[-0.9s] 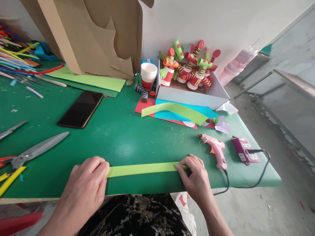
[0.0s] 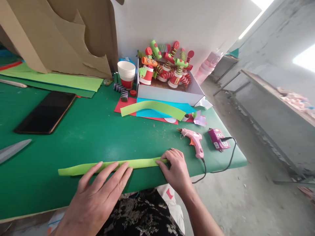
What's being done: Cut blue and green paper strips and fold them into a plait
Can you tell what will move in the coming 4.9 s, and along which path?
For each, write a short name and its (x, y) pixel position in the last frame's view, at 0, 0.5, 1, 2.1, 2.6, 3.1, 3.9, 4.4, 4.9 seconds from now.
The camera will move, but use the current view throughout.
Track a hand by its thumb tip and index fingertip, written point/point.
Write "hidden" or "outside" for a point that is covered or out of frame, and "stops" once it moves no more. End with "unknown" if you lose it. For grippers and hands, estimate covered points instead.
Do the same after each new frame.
light green paper strip: (123, 165) (125, 167) (122, 167) (125, 168) (128, 168) (128, 168) (128, 167) (119, 170) (126, 168)
left hand: (114, 186)/(136, 170) (99, 171)/(97, 173) (93, 168)/(84, 182) unknown
right hand: (159, 158)/(162, 164) (159, 157)/(162, 164) (159, 156)/(163, 163) (164, 156)/(166, 160) (169, 158)/(169, 157) (172, 157)/(165, 147) (163, 166)/(139, 168) (113, 215)/(118, 173) (153, 195)/(154, 159)

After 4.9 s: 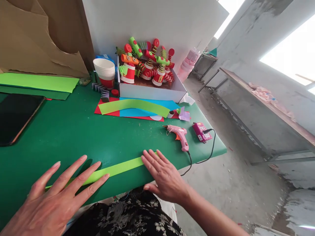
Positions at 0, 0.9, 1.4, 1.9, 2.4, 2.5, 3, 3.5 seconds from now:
light green paper strip: (112, 170) (107, 171) (110, 168) (109, 168) (111, 167) (109, 168) (111, 168) (102, 173)
left hand: (79, 198)/(109, 175) (41, 191)/(44, 186) (43, 187)/(46, 196) (38, 190)/(40, 200) (37, 191)/(40, 200) (44, 194)/(53, 182) (109, 212)/(87, 175) (61, 231)/(36, 192)
right hand: (142, 192)/(141, 158) (81, 233)/(84, 174) (82, 233)/(83, 177) (82, 232)/(80, 178) (83, 226)/(81, 177) (86, 220)/(80, 177) (88, 217)/(80, 175) (135, 182)/(133, 155)

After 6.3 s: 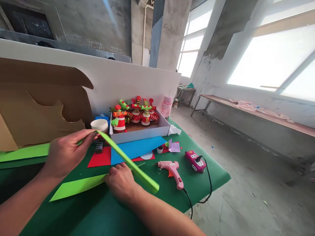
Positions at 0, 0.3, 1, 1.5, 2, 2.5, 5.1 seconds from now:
light green paper strip: (127, 161) (140, 139) (129, 144) stops
light green paper strip: (96, 181) (103, 181) (94, 201) (97, 226) (95, 222) (95, 221) (91, 225)
left hand: (95, 136)/(96, 132) (114, 141)/(120, 140) (80, 215)/(93, 195) outside outside outside unknown
right hand: (108, 178)/(111, 182) (106, 183)/(109, 183) (94, 205)/(98, 205) (125, 214)/(118, 214) (140, 192)/(144, 202) (139, 190)/(145, 198) (146, 192)/(146, 196)

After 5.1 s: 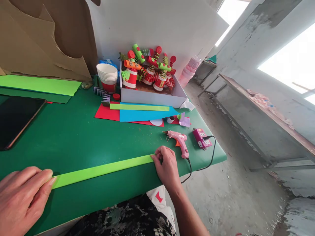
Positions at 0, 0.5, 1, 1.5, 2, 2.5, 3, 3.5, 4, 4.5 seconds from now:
light green paper strip: (104, 169) (116, 165) (115, 166) (106, 168) (108, 170) (110, 167) (105, 174) stops
right hand: (155, 154)/(155, 158) (154, 153)/(154, 155) (158, 151)/(156, 155) (81, 226)/(95, 174) (113, 198)/(117, 163) (124, 169)/(125, 171) (127, 169)/(128, 175) (128, 166)/(131, 172) stops

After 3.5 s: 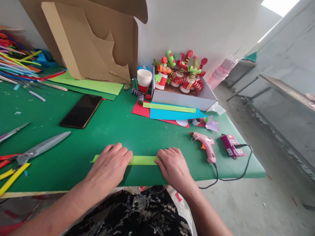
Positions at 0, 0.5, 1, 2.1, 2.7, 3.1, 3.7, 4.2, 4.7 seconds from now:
left hand: (120, 157)/(124, 166) (122, 156)/(126, 165) (121, 156)/(126, 164) (126, 160)/(148, 164) (128, 161)/(148, 164) (124, 162)/(144, 165) (124, 161)/(147, 165) (131, 163)/(149, 164) (100, 159)/(102, 147)
right hand: (156, 158)/(159, 164) (157, 157)/(159, 163) (157, 157)/(159, 162) (156, 158)/(159, 160) (162, 152)/(164, 152) (138, 199)/(144, 166) (154, 188)/(159, 160) (146, 197)/(157, 157) (126, 205)/(134, 161)

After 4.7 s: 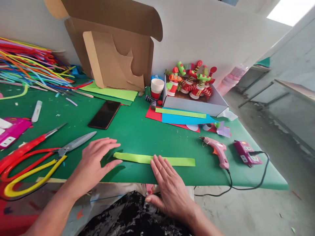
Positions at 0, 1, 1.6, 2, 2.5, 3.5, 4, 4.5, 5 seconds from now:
light green paper strip: (154, 160) (155, 160) (155, 159) (155, 159) (156, 159) (156, 170) (154, 165) (151, 166) (150, 165)
left hand: (121, 157)/(121, 147) (113, 150)/(109, 161) (155, 197)/(153, 163) (148, 197)/(145, 160) (114, 183)/(114, 153) (116, 170)/(122, 171) (119, 176)/(127, 172) (122, 170)/(123, 175) (123, 163)/(118, 175)
right hand: (143, 201)/(149, 161) (144, 193)/(149, 161) (146, 190)/(147, 162) (148, 186)/(147, 162) (147, 187)/(147, 161) (150, 170)/(143, 163) (153, 172)/(148, 172) (164, 166)/(162, 170) (163, 163)/(167, 167)

